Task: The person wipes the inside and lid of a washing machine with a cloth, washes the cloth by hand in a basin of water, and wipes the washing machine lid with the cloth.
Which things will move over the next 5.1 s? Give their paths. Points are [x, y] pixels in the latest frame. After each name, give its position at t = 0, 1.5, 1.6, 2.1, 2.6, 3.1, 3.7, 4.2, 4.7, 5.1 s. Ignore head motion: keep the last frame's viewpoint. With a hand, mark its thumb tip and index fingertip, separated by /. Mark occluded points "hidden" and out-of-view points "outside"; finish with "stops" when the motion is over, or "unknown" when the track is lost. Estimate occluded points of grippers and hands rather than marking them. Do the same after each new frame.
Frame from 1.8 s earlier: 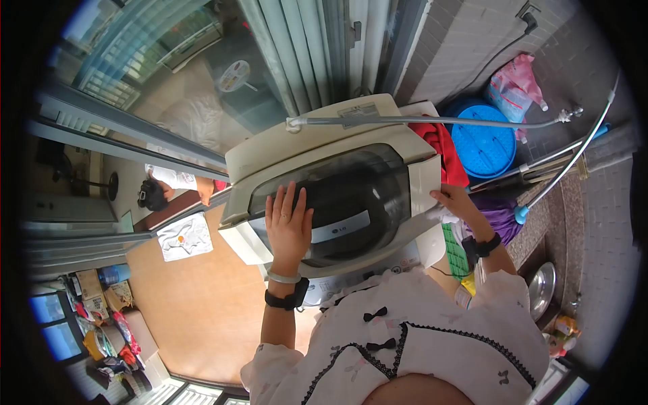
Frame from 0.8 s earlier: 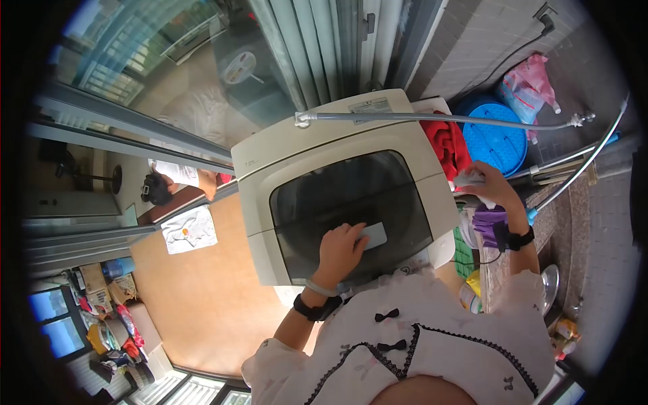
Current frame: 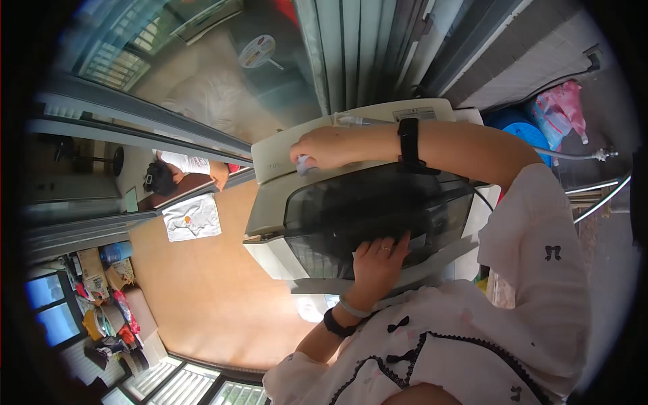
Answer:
washing machine lid with dark window: [364, 218] [332, 208] [334, 208] [337, 212] [347, 205] [362, 208] [376, 208] [401, 214] [438, 176] [430, 174]
white cloth: [304, 164] [254, 187] [258, 186] [251, 187] [316, 160] [407, 136] [489, 154] [528, 183] [480, 161] [460, 144]
left hand: [407, 248]/[408, 232] [398, 245]/[403, 224] [398, 241]/[401, 219] [399, 240]/[401, 218] [398, 236]/[400, 218] [397, 231]/[400, 218] [402, 233]/[402, 221] [404, 236]/[407, 219] [407, 190]/[407, 163] [403, 187]/[401, 162]
right hand: [307, 161]/[299, 158] [253, 183]/[253, 180] [260, 181]/[259, 182] [250, 184]/[253, 181] [328, 161]/[326, 152] [421, 147]/[419, 145] [491, 142]/[481, 142] [535, 172]/[530, 162] [485, 162]/[483, 149] [466, 146]/[462, 137]

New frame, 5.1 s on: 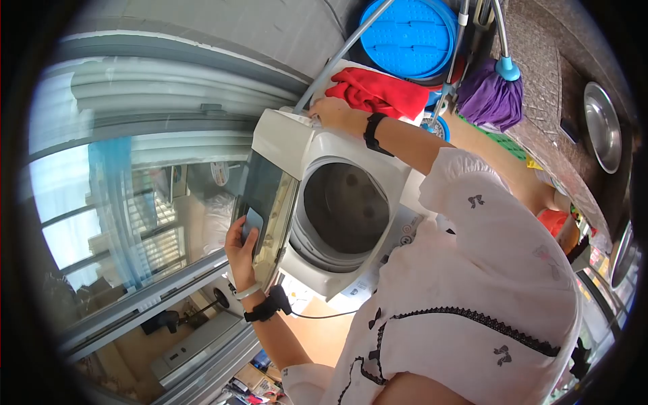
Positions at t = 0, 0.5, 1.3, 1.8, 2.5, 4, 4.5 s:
washing machine lid with dark window: [268, 200] [311, 216] [327, 227] [321, 217] stops
white cloth: [315, 120] [431, 130] [510, 279] [551, 305] [609, 269] [594, 132] [594, 129]
left hand: [255, 228]/[247, 216] [298, 239]/[292, 233] [339, 228]/[333, 220] [337, 255]/[321, 249] [526, 226]/[527, 205] [625, 121]/[618, 113] [595, 112]/[583, 111]
right hand: [321, 115]/[311, 115] [435, 120]/[420, 112] [554, 260]/[538, 257] [580, 295]/[575, 284] [617, 264]/[619, 254] [607, 139]/[610, 137] [601, 130]/[603, 132]

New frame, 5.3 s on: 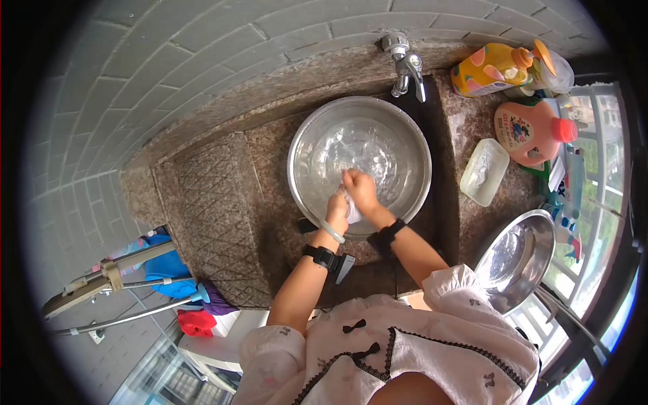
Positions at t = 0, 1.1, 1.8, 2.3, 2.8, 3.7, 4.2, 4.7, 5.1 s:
white cloth: [351, 207] [337, 197] [347, 201] [330, 208] [338, 208] [320, 209] [352, 193] [325, 236] [324, 240]
left hand: [345, 181]/[354, 183] [332, 186]/[340, 193] [337, 192]/[333, 194] [325, 188]/[332, 201] [318, 186]/[332, 192] [317, 194]/[329, 193] [324, 200]/[321, 198] [304, 206]/[326, 202] [318, 240]/[317, 232]
right hand: [341, 170]/[345, 177] [327, 197]/[332, 205] [346, 190]/[349, 186] [323, 203]/[330, 206] [336, 188]/[345, 192] [314, 204]/[321, 205] [359, 190]/[354, 178] [332, 249]/[321, 242] [332, 232]/[316, 225]

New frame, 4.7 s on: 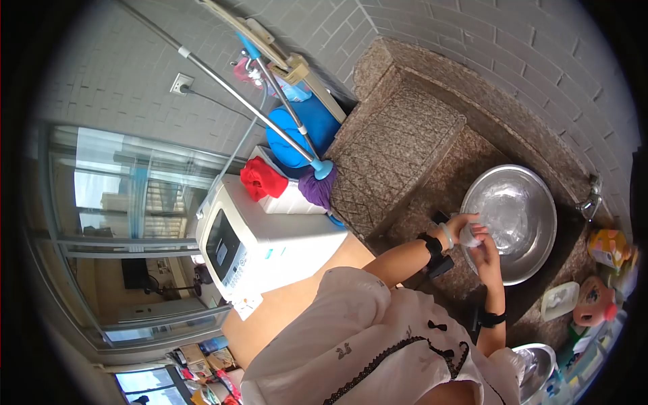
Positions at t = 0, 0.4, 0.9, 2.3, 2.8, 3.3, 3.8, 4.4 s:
white cloth: [470, 235] [483, 234] hidden [426, 213] [393, 224] [404, 243] [404, 256] [439, 225]
left hand: [475, 205]/[482, 218] [482, 230]/[483, 225] [440, 201]/[431, 214] [378, 197]/[390, 204] [360, 211]/[410, 207] [408, 249]/[423, 238] [409, 269]/[420, 263] [444, 231]/[446, 218]
right hand: [474, 245]/[477, 234] [493, 234]/[495, 220] [532, 302]/[542, 295] [438, 222]/[443, 196] [399, 203]/[394, 188] [401, 232]/[400, 214] [389, 245]/[388, 229] [439, 193]/[438, 215]

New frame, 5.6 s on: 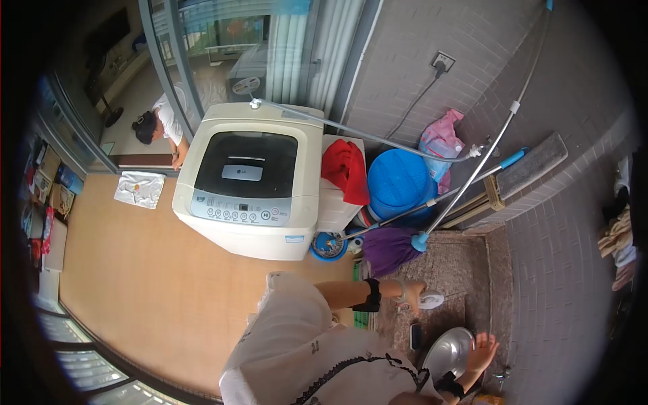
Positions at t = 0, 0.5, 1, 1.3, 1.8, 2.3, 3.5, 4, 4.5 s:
white cloth: [430, 300] [336, 315] [284, 342] [229, 352] [211, 326] [149, 247] [283, 192] [283, 190] [280, 196]
white cloth: hidden hidden [252, 336] [180, 338] [160, 340] [168, 263] [128, 215] [133, 209] [132, 208]
left hand: [415, 311]/[423, 292] [338, 332]/[327, 314] [264, 347]/[248, 326] [196, 350]/[179, 326] [160, 339]/[158, 323] [154, 257]/[173, 251] [126, 206]/[132, 206] [130, 201]/[136, 201] [130, 200]/[136, 201]
right hand: [486, 345]/[483, 338] [354, 313]/[348, 295] [302, 339]/[295, 325] [248, 350]/[251, 344] [213, 326]/[212, 321] [173, 245]/[164, 240] [282, 204]/[280, 193] stops

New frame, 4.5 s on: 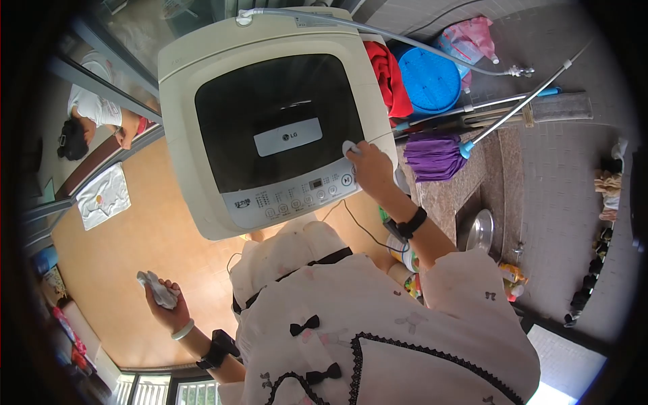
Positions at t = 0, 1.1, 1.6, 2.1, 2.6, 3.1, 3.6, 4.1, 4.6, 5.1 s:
white cloth: [350, 149] [349, 152] [349, 112] [333, 134] [353, 115] [356, 116] [362, 134] [363, 134] [361, 131] [334, 162]
white cloth: [158, 290] [152, 302] [153, 308] [152, 307] [154, 309] [158, 313] [157, 314] [155, 314] [158, 319] [160, 327]
left hand: [145, 282]/[152, 275] [140, 297]/[145, 288] [140, 303]/[146, 294] [138, 301]/[144, 293] [141, 305]/[147, 296] [145, 310]/[149, 301] unknown
right hand: [359, 155]/[351, 147] [357, 157]/[348, 150] [354, 129]/[345, 121] [346, 141]/[335, 133] [359, 125]/[350, 116] [363, 134]/[353, 125] [360, 135]/[362, 127] [351, 141]/[356, 109] [351, 141]/[356, 111] [340, 163]/[333, 151]

